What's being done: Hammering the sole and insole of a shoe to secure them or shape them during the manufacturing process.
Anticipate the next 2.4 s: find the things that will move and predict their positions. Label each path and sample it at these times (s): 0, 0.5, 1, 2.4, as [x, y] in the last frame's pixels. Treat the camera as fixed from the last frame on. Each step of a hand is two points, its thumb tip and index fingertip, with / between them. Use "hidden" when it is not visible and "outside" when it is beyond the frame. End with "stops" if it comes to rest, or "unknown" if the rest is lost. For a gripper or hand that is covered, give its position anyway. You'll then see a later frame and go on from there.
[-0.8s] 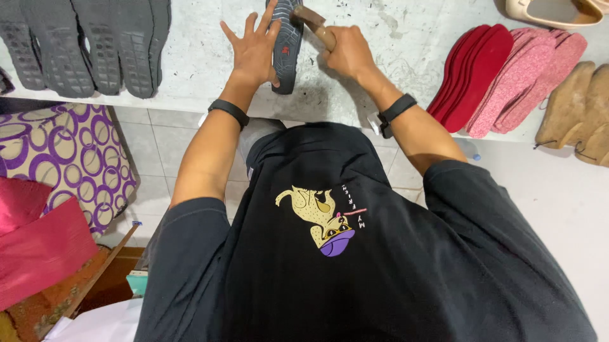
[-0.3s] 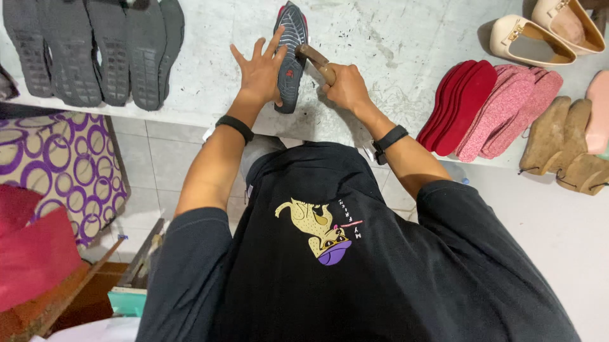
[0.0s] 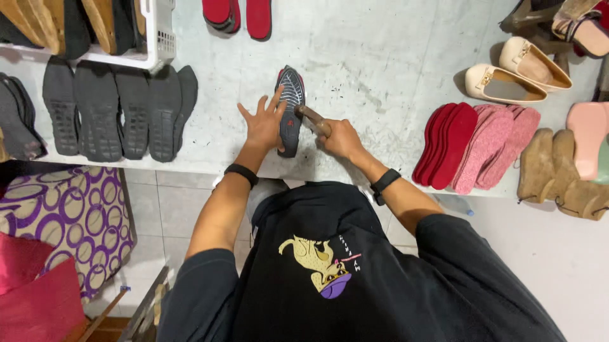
wooden-handled hammer: [314, 119] [313, 121] [303, 135] [291, 114]
left hand: [280, 150]/[284, 100] [280, 146]/[285, 95] [278, 141]/[283, 88] [266, 133]/[269, 78]
right hand: [321, 135]/[317, 124] [321, 139]/[320, 132] [310, 150]/[311, 144] [293, 133]/[297, 130]

